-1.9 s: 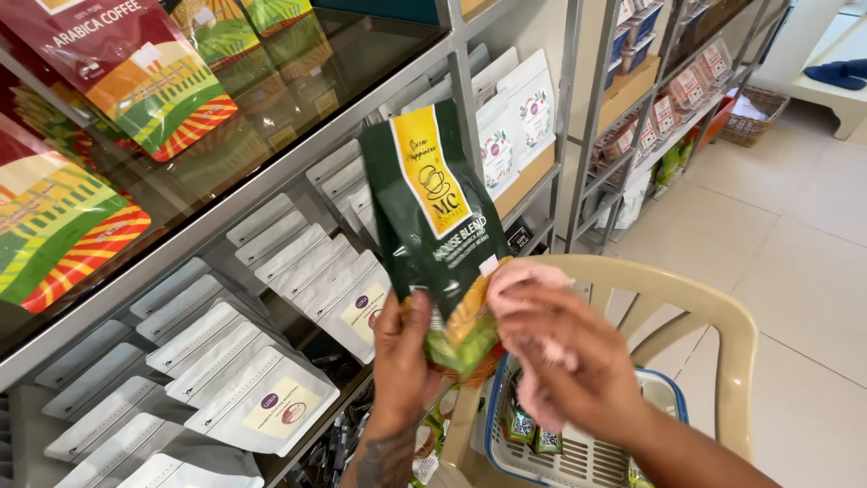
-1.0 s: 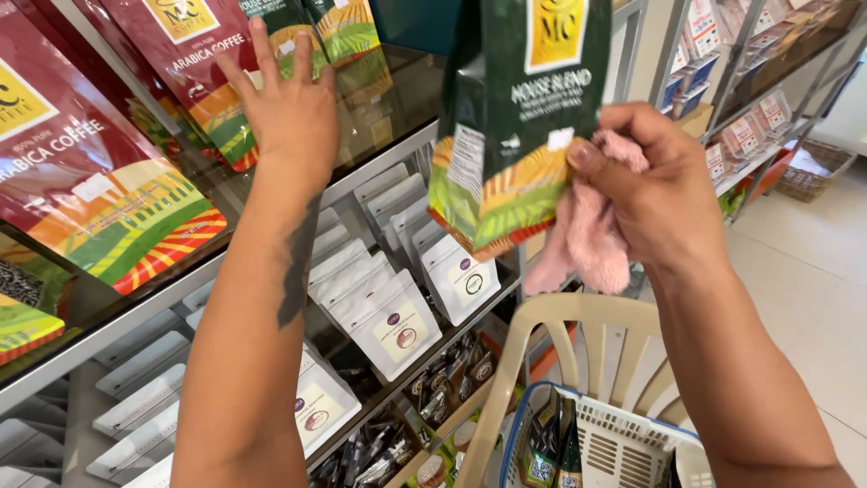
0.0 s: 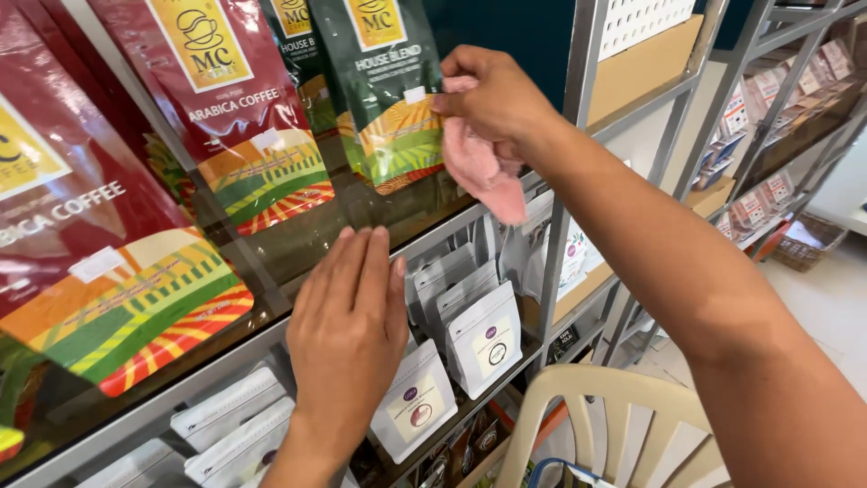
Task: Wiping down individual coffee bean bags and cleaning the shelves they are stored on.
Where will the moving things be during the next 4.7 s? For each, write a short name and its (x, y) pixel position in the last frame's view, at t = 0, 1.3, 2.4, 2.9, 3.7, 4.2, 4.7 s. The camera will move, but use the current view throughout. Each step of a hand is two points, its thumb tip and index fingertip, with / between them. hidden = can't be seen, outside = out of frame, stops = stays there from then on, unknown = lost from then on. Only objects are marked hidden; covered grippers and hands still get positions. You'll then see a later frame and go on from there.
pink cleaning cloth: (480, 160) (547, 266) outside outside outside (721, 476) (704, 450)
green House Blend coffee bag: (386, 75) (352, 133) stops
black Arabica coffee bag: outside outside outside outside (698, 456) (660, 425) (617, 462)
left hand: (395, 265)/(378, 232) (553, 374)/(476, 272) outside outside outside/(663, 486) (643, 470)/(633, 426) (572, 470)/(576, 414)
right hand: (442, 105)/(439, 88) (543, 250)/(535, 203) outside outside outside outside/(729, 469) (720, 459)/(699, 420)

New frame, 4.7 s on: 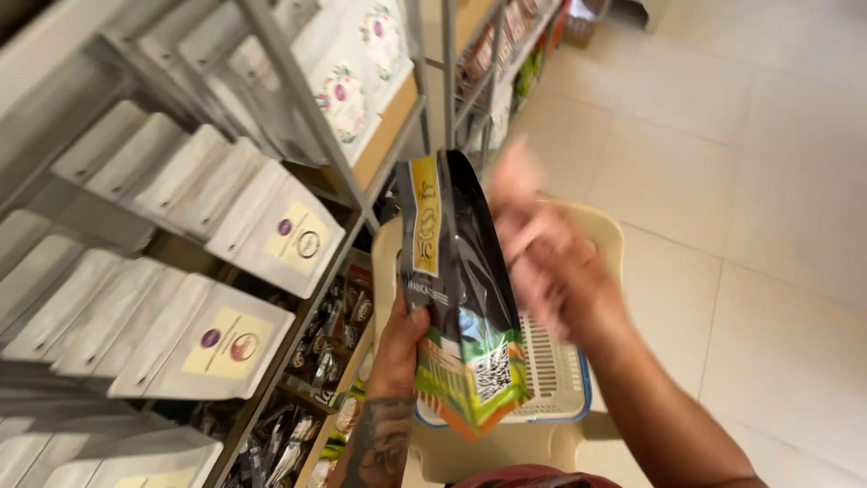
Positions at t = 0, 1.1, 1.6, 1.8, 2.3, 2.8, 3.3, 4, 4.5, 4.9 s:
pink cleaning cloth: (526, 244) (436, 280) (413, 191) (400, 46) outside outside outside outside outside outside
black Arabica coffee bag: (458, 291) (294, 227) (267, 104) outside outside outside outside outside outside outside
left hand: (427, 317)/(424, 263) (336, 304)/(275, 250) (291, 290)/(125, 194) (126, 171)/(42, 106) (16, 11)/outside (49, 84)/outside (43, 74)/outside (44, 66)/outside (39, 65)/outside (42, 62)/outside
right hand: (538, 246)/(518, 218) (403, 249)/(391, 241) (383, 133)/(376, 130) outside outside outside outside outside outside outside

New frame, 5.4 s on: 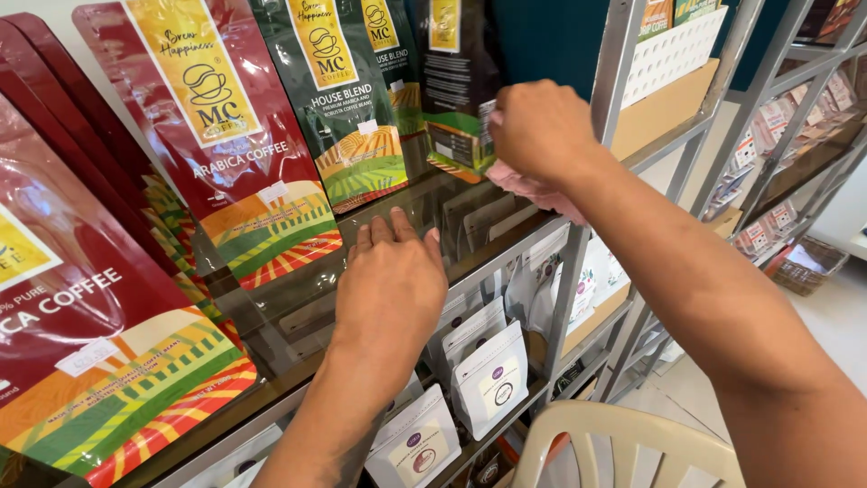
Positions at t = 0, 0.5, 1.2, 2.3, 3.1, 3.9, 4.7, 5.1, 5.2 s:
pink cleaning cloth: (526, 182) (484, 164) (497, 222) (530, 244) (522, 234) (515, 238) (512, 230) (650, 420) (681, 479)
black Arabica coffee bag: (461, 75) (442, 80) (419, 141) (398, 124) (420, 103) (404, 75) (418, 80) hidden hidden
left hand: (429, 237)/(393, 217) (434, 239)/(394, 222) (421, 231)/(376, 191) (394, 167)/(373, 152) (376, 144)/(379, 134) (383, 142)/(378, 140) (390, 150)/(394, 152) (437, 135)/(425, 130) unknown
right hand: (499, 121)/(508, 117) (462, 114)/(483, 103) (474, 174)/(477, 155) (524, 198)/(521, 198) (507, 199)/(524, 200) (483, 181)/(471, 168) (464, 180)/(450, 160) (639, 379)/(607, 354) (661, 431)/(633, 409)

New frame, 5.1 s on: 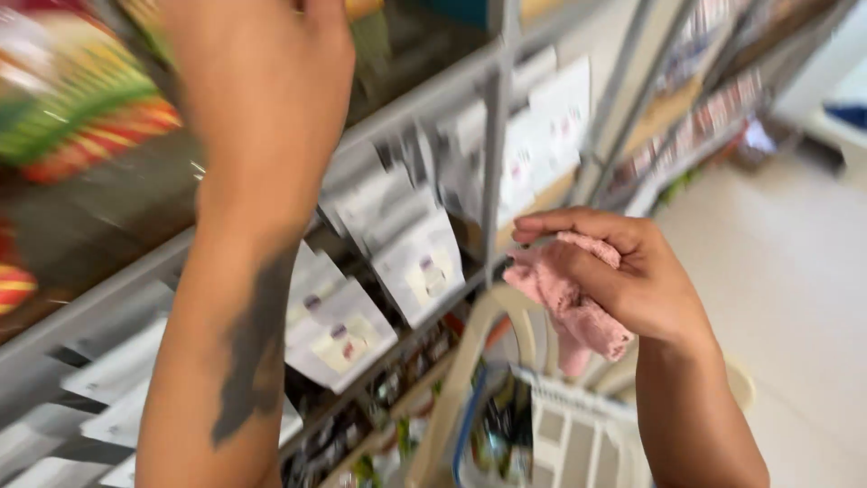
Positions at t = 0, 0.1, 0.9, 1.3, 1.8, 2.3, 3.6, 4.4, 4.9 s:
pink cleaning cloth: (566, 298) (599, 351) (578, 463) (584, 427) (571, 423) (597, 422) (343, 32) (328, 27) (432, 174)
black Arabica coffee bag: (488, 427) (488, 427) (506, 371) (502, 381) (505, 349) (516, 366) outside outside (141, 6)
right hand: (559, 258)/(527, 234) (585, 309)/(560, 291) (584, 421)/(575, 418) (599, 406)/(598, 401) (558, 445)/(552, 420) (579, 390)/(571, 375) outside outside (430, 101)/(408, 86)

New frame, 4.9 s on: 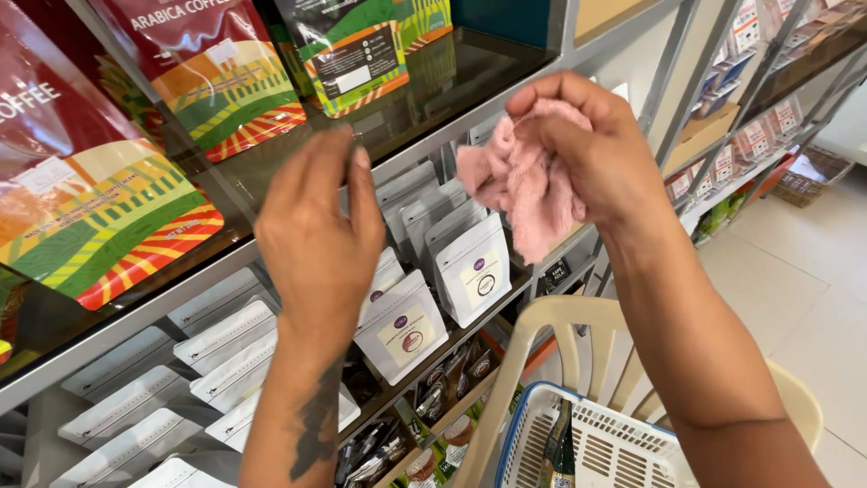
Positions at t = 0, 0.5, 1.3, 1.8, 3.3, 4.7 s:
pink cleaning cloth: (528, 176) (440, 95) (466, 218) (464, 112) (464, 112) outside
black Arabica coffee bag: (345, 34) (337, 13) (353, 24) (364, 30) (349, 28) hidden
green House Blend coffee bag: (558, 445) (558, 445) (558, 445) (558, 445) (558, 445) (559, 411)
left hand: (356, 156)/(342, 129) (323, 107)/(317, 87) (308, 65)/(258, 10) (339, 109)/(333, 83) (383, 110)/(379, 109) (567, 436)/(531, 417)
right hand: (533, 115)/(517, 102) (405, 29)/(382, 16) (425, 142)/(384, 93) (403, 46)/(427, 17) (394, 47)/(405, 22) (632, 486)/(634, 478)

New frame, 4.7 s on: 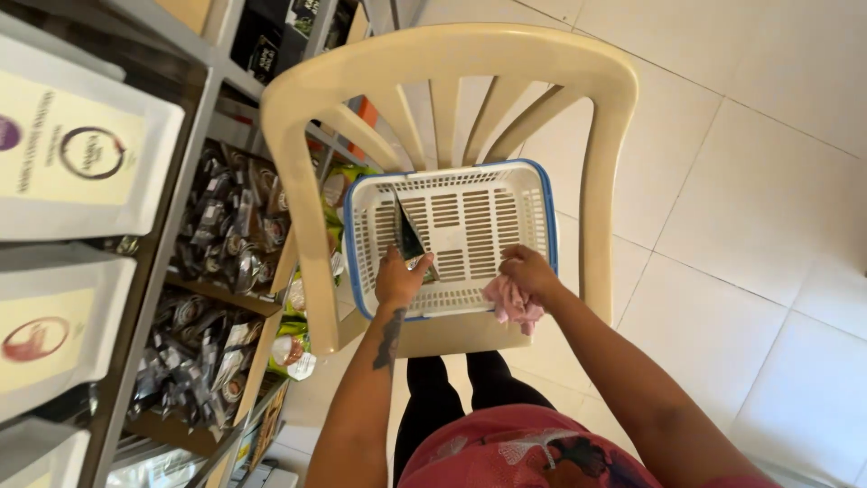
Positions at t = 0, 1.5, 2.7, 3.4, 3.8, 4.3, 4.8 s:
pink cleaning cloth: (512, 301) (498, 261) outside hidden hidden hidden hidden
green House Blend coffee bag: (410, 237) (202, 404) outside hidden hidden hidden hidden
left hand: (429, 253)/(391, 248) (301, 381)/(259, 274) outside unknown
right hand: (499, 268)/(500, 254) (539, 209)/(496, 181) outside/(344, 442) unknown

